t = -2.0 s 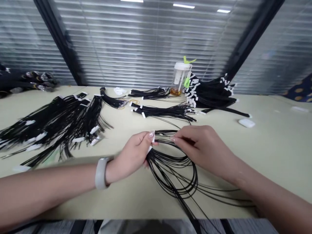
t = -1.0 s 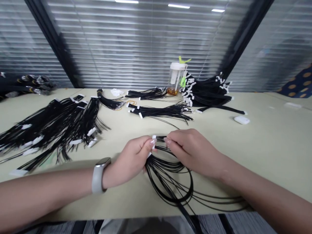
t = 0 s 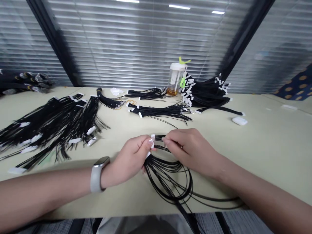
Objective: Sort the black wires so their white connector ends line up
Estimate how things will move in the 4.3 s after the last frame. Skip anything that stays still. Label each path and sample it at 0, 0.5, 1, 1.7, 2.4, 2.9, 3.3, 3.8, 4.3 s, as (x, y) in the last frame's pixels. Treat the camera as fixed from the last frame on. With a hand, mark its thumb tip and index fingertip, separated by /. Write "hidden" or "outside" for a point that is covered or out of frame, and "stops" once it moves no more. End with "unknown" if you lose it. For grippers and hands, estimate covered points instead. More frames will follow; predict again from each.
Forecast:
looped black wire bundle with white connectors: (169, 168) (167, 168) (169, 166) (165, 157) (168, 161) (168, 162) stops
left hand: (155, 138)/(153, 153) (153, 141)/(151, 155) (154, 136)/(152, 152) (147, 129)/(148, 142) (152, 132)/(151, 147) (152, 133)/(152, 147) (152, 134)/(153, 149) (150, 132)/(150, 148) (150, 132)/(151, 148)
right hand: (168, 142)/(170, 151) (164, 143)/(163, 150) (172, 141)/(176, 143) (162, 159)/(175, 168) (177, 161)/(181, 168) (201, 115)/(196, 92) (171, 141)/(174, 147) (174, 140)/(181, 148) (176, 141)/(182, 149)

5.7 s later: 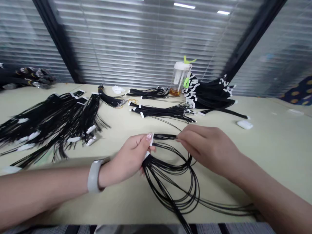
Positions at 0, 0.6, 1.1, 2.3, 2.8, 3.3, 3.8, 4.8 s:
looped black wire bundle with white connectors: (171, 169) (169, 178) (168, 178) (172, 164) (174, 171) (173, 175) (174, 176) (169, 165)
left hand: (153, 134)/(154, 151) (160, 143)/(157, 159) (160, 144)/(157, 159) (155, 134)/(155, 149) (158, 139)/(156, 155) (158, 144)/(152, 162) (158, 146)/(153, 162) (150, 134)/(149, 148)
right hand: (184, 139)/(181, 144) (174, 150)/(175, 156) (175, 151)/(169, 155) (191, 159)/(193, 168) (195, 127)/(194, 105) (170, 149)/(177, 161) (172, 152)/(180, 164) (172, 170)/(200, 182)

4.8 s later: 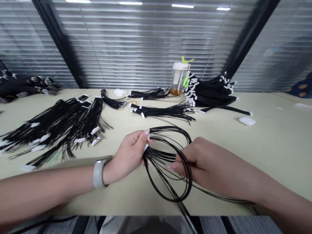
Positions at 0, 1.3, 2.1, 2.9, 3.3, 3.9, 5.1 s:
looped black wire bundle with white connectors: (168, 161) (165, 149) (166, 153) (171, 167) (170, 167) (169, 169) (168, 156)
left hand: (149, 132)/(149, 146) (149, 126)/(150, 138) (150, 128)/(152, 143) (155, 136)/(154, 150) (154, 134)/(154, 150) (154, 134)/(153, 150) (152, 129)/(152, 144)
right hand: (170, 165)/(198, 176) (168, 155)/(169, 169) (168, 157)/(174, 167) (178, 135)/(170, 132) (175, 143)/(178, 150) (173, 146)/(174, 153) (160, 165)/(169, 174)

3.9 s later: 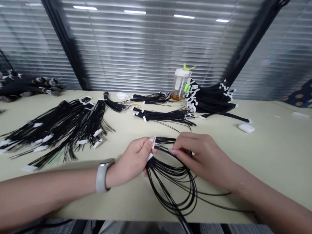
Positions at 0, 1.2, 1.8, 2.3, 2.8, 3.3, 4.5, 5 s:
looped black wire bundle with white connectors: (171, 173) (170, 161) (170, 155) (163, 139) (166, 149) (166, 153) (166, 152) (169, 158)
left hand: (157, 138)/(156, 154) (155, 133)/(155, 148) (153, 133)/(153, 147) (147, 127)/(149, 139) (149, 130)/(150, 143) (149, 131)/(150, 144) (146, 131)/(149, 144) (150, 137)/(149, 148)
right hand: (175, 151)/(177, 158) (162, 169)/(171, 178) (161, 160)/(170, 173) (164, 151)/(160, 153) (164, 156)/(158, 159) (158, 162)/(156, 167) (162, 159)/(164, 169) (158, 164)/(161, 177)

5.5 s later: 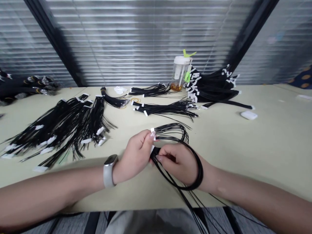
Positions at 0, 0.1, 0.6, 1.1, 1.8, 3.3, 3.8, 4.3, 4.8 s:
looped black wire bundle with white connectors: (175, 155) (175, 155) (174, 150) (173, 153) (175, 162) (170, 151) (169, 145) (170, 146) (173, 156)
left hand: (154, 133)/(155, 144) (155, 133)/(156, 144) (155, 129)/(157, 141) (154, 129)/(156, 142) (159, 137)/(157, 151) (154, 128)/(153, 141) (154, 128)/(154, 139) (154, 127)/(153, 137) (156, 131)/(155, 145)
right hand: (162, 158)/(163, 166) (166, 161)/(166, 167) (201, 117)/(195, 112) (181, 127)/(177, 127) (170, 138)/(174, 149) (174, 158)/(196, 167) (173, 154)/(178, 163) (208, 113)/(198, 108) (176, 135)/(173, 138)

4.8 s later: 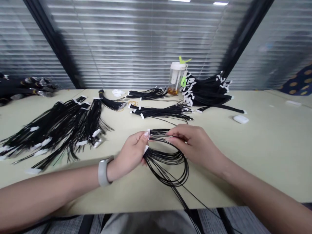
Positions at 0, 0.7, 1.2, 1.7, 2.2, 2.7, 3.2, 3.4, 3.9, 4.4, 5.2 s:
looped black wire bundle with white connectors: (167, 157) (167, 160) (167, 161) (167, 162) (166, 157) (163, 148) (162, 148) (164, 150) (165, 151) (166, 152) (166, 155)
left hand: (151, 133)/(150, 147) (153, 134)/(152, 149) (152, 133)/(152, 150) (153, 134)/(152, 150) (152, 133)/(151, 146) (147, 127)/(149, 138) (146, 127)/(148, 138) (146, 129)/(146, 142) (150, 132)/(146, 145) unknown
right hand: (171, 137)/(167, 140) (170, 137)/(169, 142) (170, 138)/(169, 142) (167, 141)/(167, 144) (168, 139)/(169, 143) (175, 138)/(173, 136) (172, 147)/(185, 157) (164, 159)/(168, 168) unknown

